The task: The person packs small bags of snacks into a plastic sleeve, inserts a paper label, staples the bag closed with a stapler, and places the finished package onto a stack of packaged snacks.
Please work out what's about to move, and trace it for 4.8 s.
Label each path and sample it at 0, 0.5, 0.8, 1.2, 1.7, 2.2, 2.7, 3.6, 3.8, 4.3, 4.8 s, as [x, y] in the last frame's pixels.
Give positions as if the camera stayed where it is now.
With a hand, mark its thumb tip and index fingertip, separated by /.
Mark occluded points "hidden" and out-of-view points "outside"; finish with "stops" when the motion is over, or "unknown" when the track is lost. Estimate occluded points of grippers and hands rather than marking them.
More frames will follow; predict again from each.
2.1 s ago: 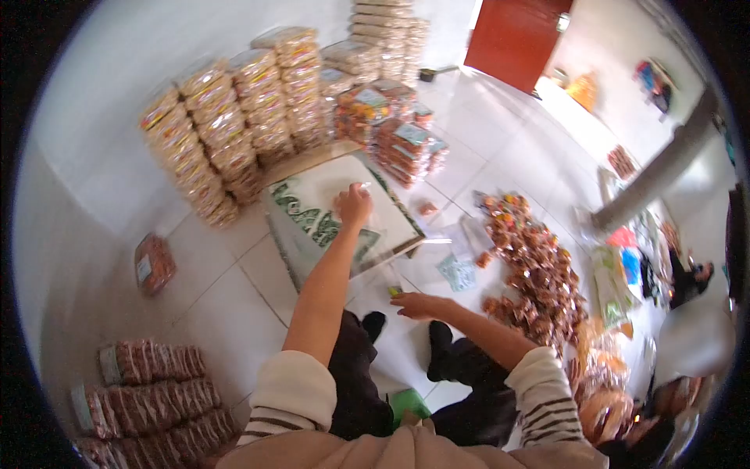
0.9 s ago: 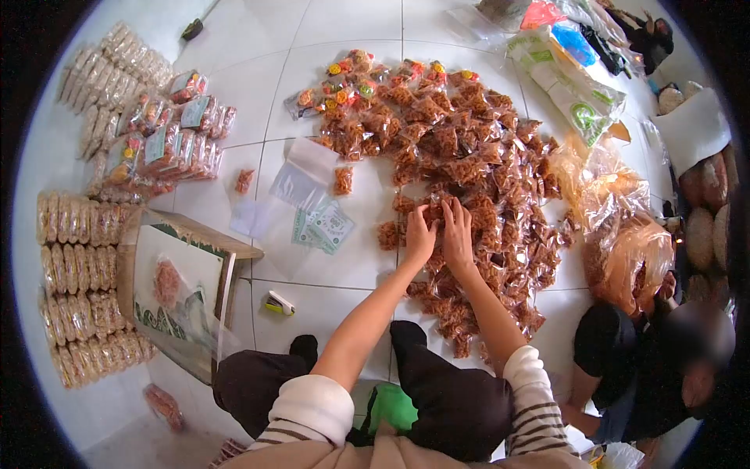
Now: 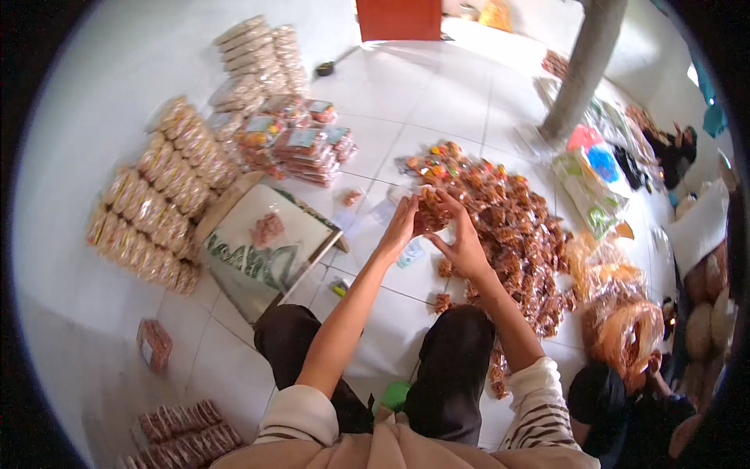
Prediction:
bunch of small brown snack bags: [430, 211] [296, 254] [328, 267] [322, 315] [304, 292] [309, 306] [297, 281] [266, 254] [259, 248] [261, 245] hidden
left hand: [410, 193]/[423, 203] [285, 236]/[306, 242] [302, 288]/[273, 256] [295, 304]/[286, 282] [290, 296]/[286, 279] [289, 294]/[285, 277] [285, 294]/[281, 277] [255, 248]/[250, 246] [259, 250]/[249, 247] [265, 251]/[250, 245] [263, 237]/[248, 243]
right hand: [433, 233]/[445, 199] [300, 267]/[291, 239] [320, 274]/[330, 259] [318, 318]/[329, 308] [300, 294]/[303, 287] [312, 305]/[312, 300] [296, 289]/[303, 277] [268, 259]/[267, 251] [265, 260]/[261, 241] [264, 247]/[267, 242] [323, 323]/[319, 315]

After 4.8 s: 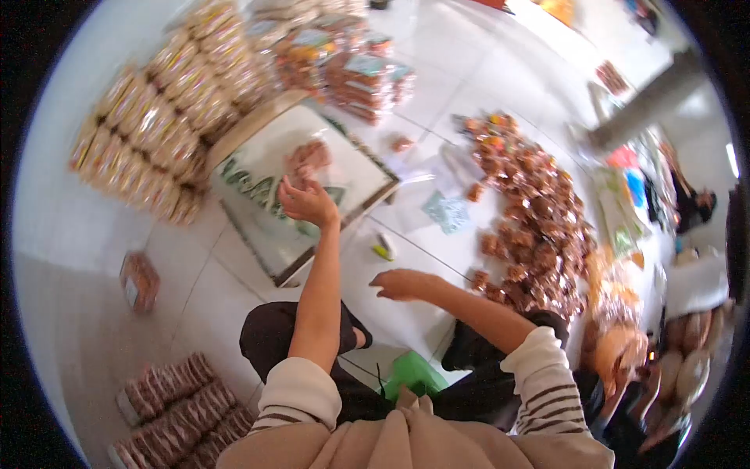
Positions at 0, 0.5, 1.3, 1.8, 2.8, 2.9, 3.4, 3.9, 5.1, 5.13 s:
bunch of small brown snack bags: hidden hidden [493, 243] [529, 206] [420, 209] [421, 209] [407, 210] [365, 272] [337, 192] [336, 189]
left hand: [312, 172]/[289, 178] [503, 228]/[500, 214] [493, 245]/[485, 236] [532, 204]/[523, 192] [412, 180]/[411, 159] [408, 184]/[409, 175] [365, 229]/[331, 186] [346, 251]/[347, 219] [356, 245]/[365, 227] [357, 245]/[367, 227]
right hand: [377, 292]/[369, 280] [551, 264]/[549, 257] [497, 252]/[504, 238] [543, 219]/[539, 209] [406, 232]/[432, 188] [404, 230]/[430, 187] [398, 223]/[421, 200] [365, 275]/[368, 266] [335, 199]/[346, 178] [334, 196]/[345, 176]

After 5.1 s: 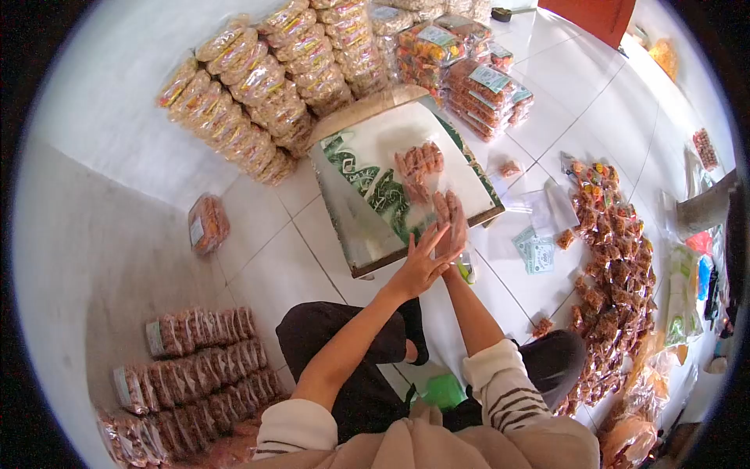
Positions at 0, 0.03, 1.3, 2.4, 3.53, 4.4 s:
small brown snack bag: hidden hidden [553, 340] [583, 298] [479, 301] [450, 219]
left hand: [450, 266]/[464, 250] [451, 266]/[465, 250] [553, 304]/[564, 282] [583, 294]/[581, 296] [447, 291]/[437, 256] [421, 214]/[411, 194]
right hand: [441, 212]/[457, 195] [441, 210]/[457, 192] [532, 328]/[530, 322] [586, 300]/[589, 298] [482, 305]/[486, 295] [446, 223]/[453, 217]

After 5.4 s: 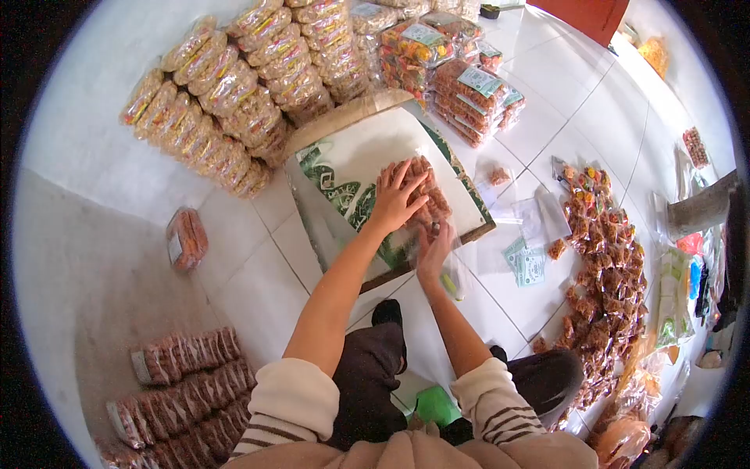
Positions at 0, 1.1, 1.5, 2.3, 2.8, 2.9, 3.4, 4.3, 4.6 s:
left hand: [425, 198]/[426, 174] [429, 198]/[432, 173] [428, 202]/[434, 178] [403, 215]/[389, 201] [401, 210]/[392, 205] [402, 213]/[393, 208] [401, 215]/[388, 200] [601, 347]/[605, 338] [597, 344]/[606, 335]
right hand: [423, 226]/[439, 214] [434, 235]/[443, 222] [437, 227]/[442, 199] [409, 222]/[413, 209] [409, 227]/[411, 219] [408, 224]/[410, 215] [424, 257]/[416, 244] [600, 389]/[601, 385] [596, 366]/[606, 363]

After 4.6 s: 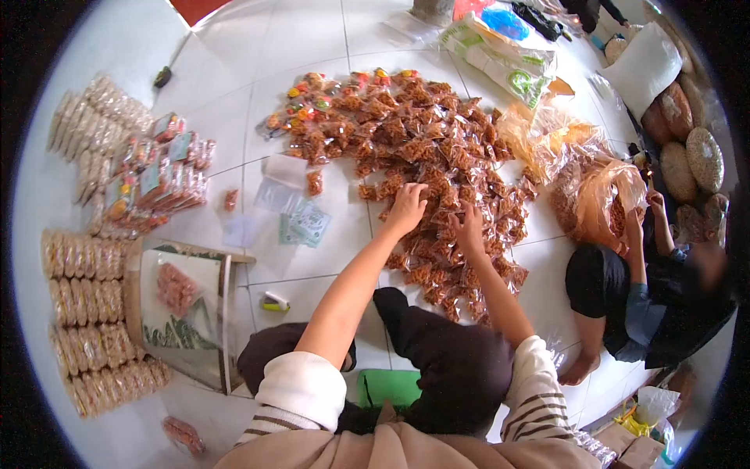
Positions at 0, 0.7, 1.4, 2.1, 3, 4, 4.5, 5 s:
bunch of small brown snack bags: [451, 191] [450, 160] [298, 199] [160, 340] [245, 340] [209, 327] [193, 316] [198, 312]
left hand: [425, 200]/[424, 183] [440, 166]/[435, 146] [297, 224]/[296, 175] [152, 352]/[161, 327] [221, 348]/[202, 337] [190, 349]/[179, 342] [180, 322]/[175, 317] [184, 314]/[176, 316]
right hand: [453, 214]/[462, 199] [462, 175]/[471, 164] [323, 208]/[315, 204] [171, 348]/[171, 338] [244, 349]/[248, 336] [209, 337]/[205, 318] [193, 327]/[188, 315] [198, 325]/[190, 311]

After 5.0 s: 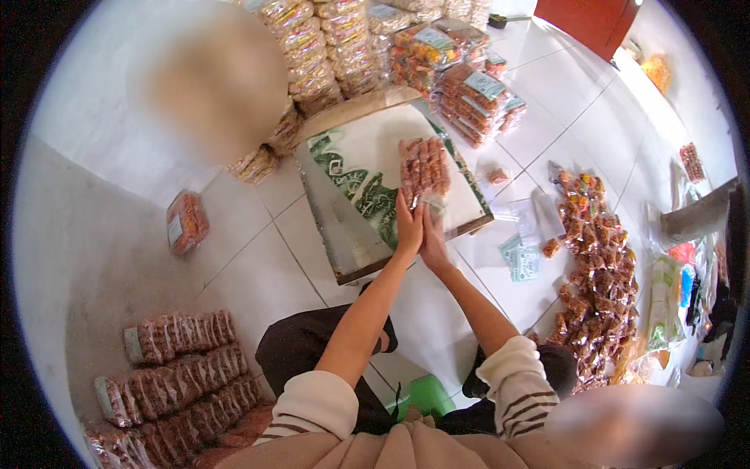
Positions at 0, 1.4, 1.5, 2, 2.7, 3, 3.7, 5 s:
bunch of small brown snack bags: hidden [572, 328] [574, 326] [618, 326] [567, 284] [523, 256] [512, 238] [432, 244]
left hand: [423, 202]/[400, 187] [565, 330]/[567, 318] [567, 329]/[572, 318] [613, 326]/[622, 315] [580, 259]/[568, 219] [537, 278]/[529, 216] [449, 232]/[426, 174] [408, 237]/[397, 208]
right hand: [421, 224]/[424, 205] [577, 340]/[589, 328] [575, 339]/[587, 327] [622, 337]/[621, 330] [548, 295]/[592, 266] [504, 277]/[553, 243] [499, 258]/[531, 241] [422, 251]/[434, 242]

